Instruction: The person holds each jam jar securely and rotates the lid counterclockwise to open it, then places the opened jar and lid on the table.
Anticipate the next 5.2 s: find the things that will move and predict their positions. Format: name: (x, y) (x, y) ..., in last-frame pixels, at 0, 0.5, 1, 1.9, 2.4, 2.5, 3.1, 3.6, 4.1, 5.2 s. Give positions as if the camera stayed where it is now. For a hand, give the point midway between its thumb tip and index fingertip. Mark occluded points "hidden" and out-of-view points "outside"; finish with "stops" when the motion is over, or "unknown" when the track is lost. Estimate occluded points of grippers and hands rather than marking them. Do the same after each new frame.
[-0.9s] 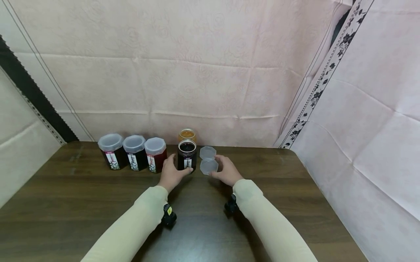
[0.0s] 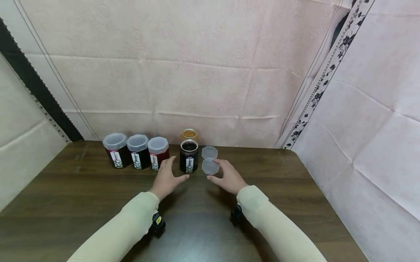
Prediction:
left hand: (180, 166) (172, 167) (162, 167) (141, 166) (132, 165) (129, 165) (120, 164) (115, 161) (111, 158) (114, 152)
right hand: (209, 168) (207, 169) (205, 169) (201, 171) (200, 172) (200, 172) (197, 174) (195, 175) (193, 176) (188, 178)

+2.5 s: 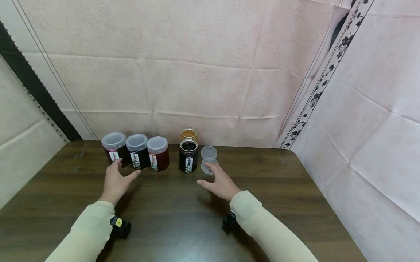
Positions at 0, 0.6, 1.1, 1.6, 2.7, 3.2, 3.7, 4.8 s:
left hand: (128, 165) (119, 164) (114, 161) (110, 158) (113, 152) stops
right hand: (200, 172) (197, 173) (195, 175) (193, 176) (187, 177) (186, 180) stops

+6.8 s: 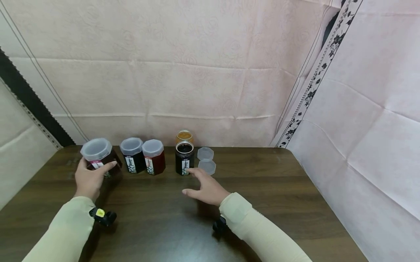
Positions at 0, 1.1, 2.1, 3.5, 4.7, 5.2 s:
dark jam jar with pink label: (101, 159) (118, 163) (140, 170) (158, 177) (167, 181) (169, 181)
translucent plastic jar lid: (96, 148) (113, 152) (136, 159) (156, 165) (167, 170) (170, 170)
left hand: (100, 156) (116, 160) (138, 167) (156, 173) (168, 177) (171, 177)
right hand: (183, 180) (184, 179) (183, 172) (160, 166) stops

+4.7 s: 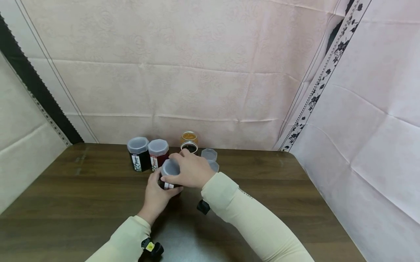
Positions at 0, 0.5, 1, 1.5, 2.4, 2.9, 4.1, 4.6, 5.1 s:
dark jam jar with pink label: (171, 180) (174, 180) (175, 180) (177, 181) (179, 184) (180, 186) (182, 192) (184, 194) (186, 195)
translucent plastic jar lid: (173, 169) (175, 169) (178, 167) (180, 168) (182, 171) (183, 173) (186, 180) (188, 181) (190, 182)
left hand: (173, 175) (175, 176) (178, 175) (180, 176) (182, 179) (183, 181) (184, 188) (186, 192) (187, 192)
right hand: (165, 168) (168, 167) (169, 165) (170, 168) (172, 174) (174, 176) (178, 181) (180, 184) (182, 185)

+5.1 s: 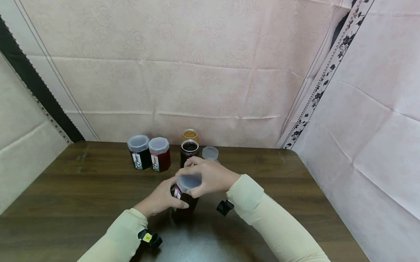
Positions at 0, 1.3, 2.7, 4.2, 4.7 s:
dark jam jar with pink label: (186, 194) (189, 187) stops
translucent plastic jar lid: (190, 181) (192, 174) stops
left hand: (187, 191) (190, 184) stops
right hand: (182, 184) (186, 173) (185, 170) (186, 173) (186, 175)

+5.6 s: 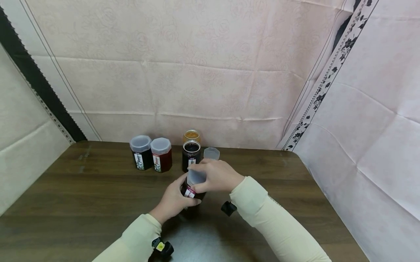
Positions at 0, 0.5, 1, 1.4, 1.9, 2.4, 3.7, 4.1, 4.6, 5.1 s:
dark jam jar with pink label: (193, 188) (193, 188) (191, 185) (191, 183) (190, 181) (188, 180) (188, 175) stops
translucent plastic jar lid: (198, 177) (202, 168) (207, 165) (211, 165) (214, 165) (215, 166) (217, 171) (218, 173) stops
left hand: (196, 185) (194, 186) (192, 182) (191, 180) (189, 178) (187, 177) (186, 172) stops
right hand: (189, 178) (193, 170) (198, 165) (201, 166) (205, 166) (208, 165) (212, 170) stops

